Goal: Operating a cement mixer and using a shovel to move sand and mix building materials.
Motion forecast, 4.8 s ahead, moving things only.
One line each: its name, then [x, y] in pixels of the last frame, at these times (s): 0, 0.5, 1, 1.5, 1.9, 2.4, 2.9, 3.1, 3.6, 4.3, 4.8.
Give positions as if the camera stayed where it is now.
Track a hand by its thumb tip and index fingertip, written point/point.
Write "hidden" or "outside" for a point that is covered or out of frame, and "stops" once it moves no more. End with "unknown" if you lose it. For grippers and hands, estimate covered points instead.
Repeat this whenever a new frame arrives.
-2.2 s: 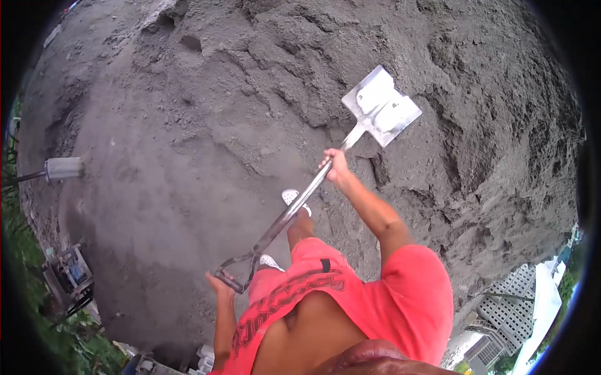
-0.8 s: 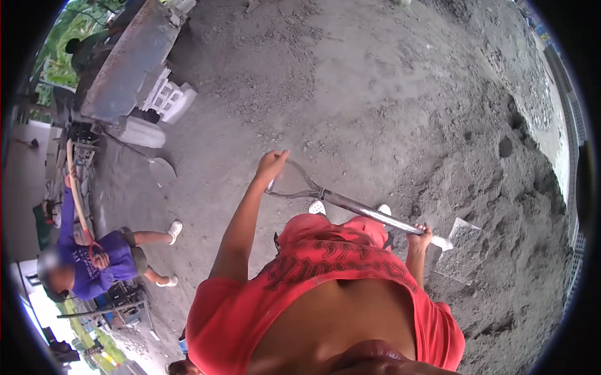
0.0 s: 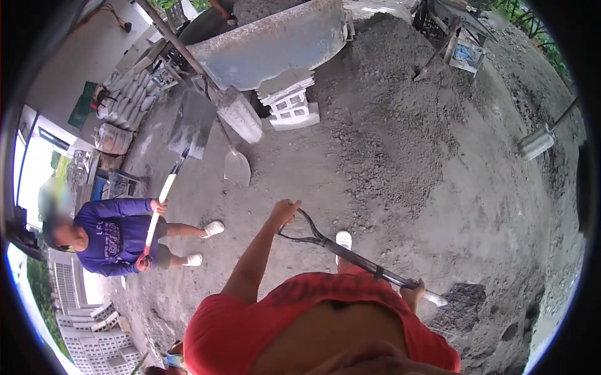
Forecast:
square metal shovel with D-handle: [380, 272] [357, 193] [286, 54] [290, 74] [312, 116] [360, 203] [372, 317] [387, 334] outside outside outside
left hand: [299, 202]/[293, 211] [249, 166]/[249, 178] [239, 139]/[247, 147] [207, 145]/[220, 150] [224, 116]/[230, 126] [284, 106]/[281, 120] [371, 158]/[363, 168] [394, 176]/[384, 183] [469, 245]/[460, 249] [492, 309]/[479, 318] [484, 358]/[472, 365]
right hand: [421, 280]/[419, 284] [395, 187]/[393, 193] [284, 25]/[289, 27] [286, 49]/[288, 52] [338, 106]/[336, 109] [385, 211]/[383, 214] [383, 341]/[378, 340] [395, 355]/[389, 353] outside outside outside

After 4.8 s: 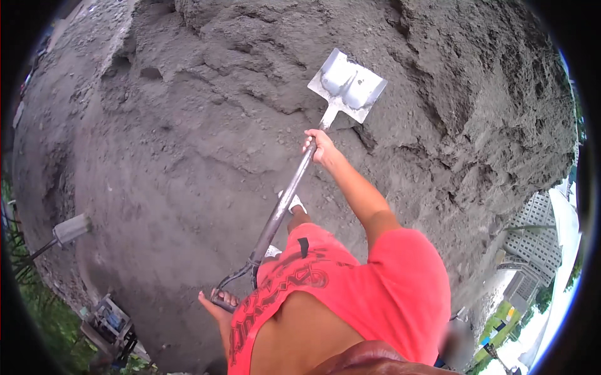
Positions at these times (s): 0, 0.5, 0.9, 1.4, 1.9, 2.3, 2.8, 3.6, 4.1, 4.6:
square metal shovel with D-handle: [305, 161] [315, 130] [311, 136] [278, 198] [310, 167] [304, 168] [282, 229] [338, 300] [340, 252] [310, 244]
left hand: [198, 292]/[218, 295] [198, 258]/[220, 260] [217, 240]/[233, 241] [196, 310]/[212, 311] [218, 282]/[237, 286] [215, 275]/[232, 275] [230, 313]/[237, 284] [298, 329]/[296, 324] [279, 312]/[266, 295] [262, 287]/[275, 269]
right hand: [306, 132]/[311, 135] [319, 103]/[325, 105] [316, 106]/[320, 109] [275, 180]/[279, 183] [311, 143]/[315, 145] [308, 139]/[311, 143] [300, 231]/[276, 243] [341, 286]/[338, 290] [335, 256]/[341, 259] [305, 256]/[310, 260]

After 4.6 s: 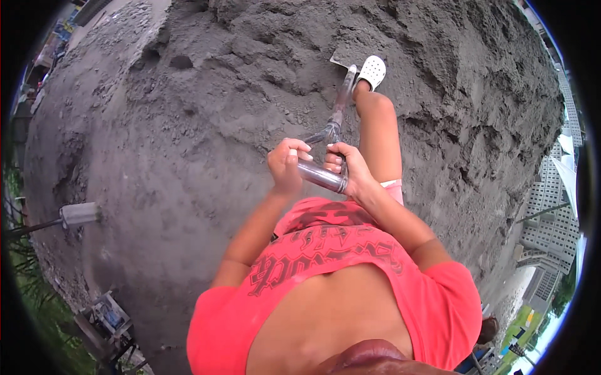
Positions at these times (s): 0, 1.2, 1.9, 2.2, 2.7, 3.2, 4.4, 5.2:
square metal shovel with D-handle: [338, 114] [302, 140] [311, 121] [311, 129] [300, 220] [300, 290] outside outside
left hand: [293, 151]/[305, 146] [241, 196]/[261, 194] [237, 185]/[250, 195] [239, 198]/[253, 207] [259, 303]/[271, 305] [293, 362]/[305, 358] outside outside
right hand: [334, 147]/[338, 152] [317, 166]/[316, 168] [306, 97]/[305, 101] [280, 114]/[280, 119] [231, 152]/[235, 155] [251, 213]/[255, 212] outside outside

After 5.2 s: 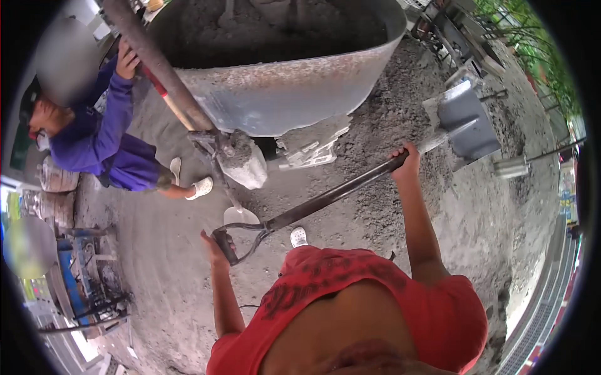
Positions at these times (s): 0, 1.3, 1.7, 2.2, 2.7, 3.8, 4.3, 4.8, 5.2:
square metal shovel with D-handle: [371, 175] [438, 351] [455, 359] [463, 351] [456, 353] [466, 369] [468, 368] [469, 366] [471, 373]
left hand: [202, 232]/[224, 233] [483, 255]/[476, 263] [502, 285]/[493, 293] [515, 301]/[506, 306] [496, 329]/[489, 328] [465, 371]/[466, 366] [469, 369]/[469, 366] [471, 365]/[472, 363] [473, 374]/[473, 371]
right hand: [404, 143]/[405, 149] [425, 367]/[424, 366] outside [434, 364]/[434, 364] [432, 360]/[432, 358] [457, 372]/[458, 369] [462, 371]/[456, 373] [465, 368]/[461, 368] outside

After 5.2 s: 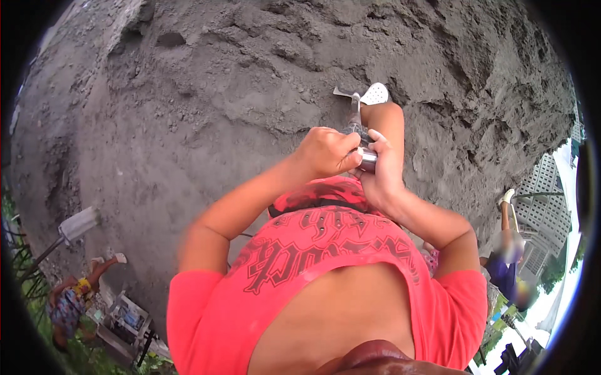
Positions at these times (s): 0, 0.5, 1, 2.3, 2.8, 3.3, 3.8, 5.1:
square metal shovel with D-handle: [356, 120] [385, 148] [376, 170] [359, 165] [328, 151] [325, 177] [324, 242] [307, 355]
left hand: [365, 152]/[352, 144] [412, 212]/[406, 191] [263, 149]/[264, 156] [304, 203]/[331, 217] [259, 232]/[279, 226] [280, 248]/[294, 245] [287, 301]/[290, 305] [335, 369]/[340, 366]
right hand: [377, 142]/[375, 131] [419, 185]/[417, 175] [397, 231]/[393, 233] [351, 249]/[340, 248] [355, 132]/[352, 136] [327, 141]/[331, 145] [328, 193]/[331, 196] [288, 343]/[290, 339]

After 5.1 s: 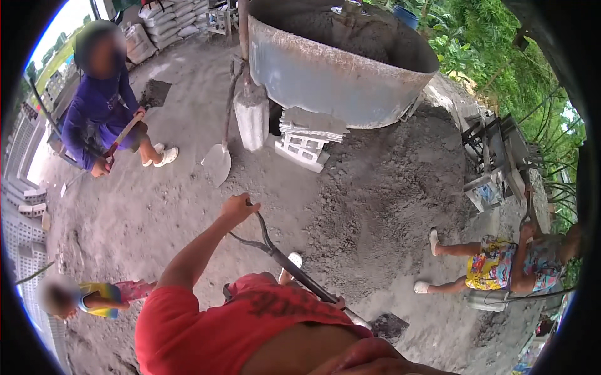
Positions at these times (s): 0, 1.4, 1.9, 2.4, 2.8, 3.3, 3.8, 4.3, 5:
square metal shovel with D-handle: [315, 288] [332, 119] [289, 229] [251, 301] [251, 345] outside outside outside outside
left hand: [259, 207]/[247, 206] [216, 103]/[226, 114] [320, 117]/[309, 131] [353, 208]/[355, 217] [320, 318]/[324, 318] outside outside outside outside
right hand: [337, 294]/[331, 294] [360, 112]/[359, 117] [296, 274]/[292, 271] [245, 317]/[243, 316] [248, 346]/[246, 345] outside outside outside outside

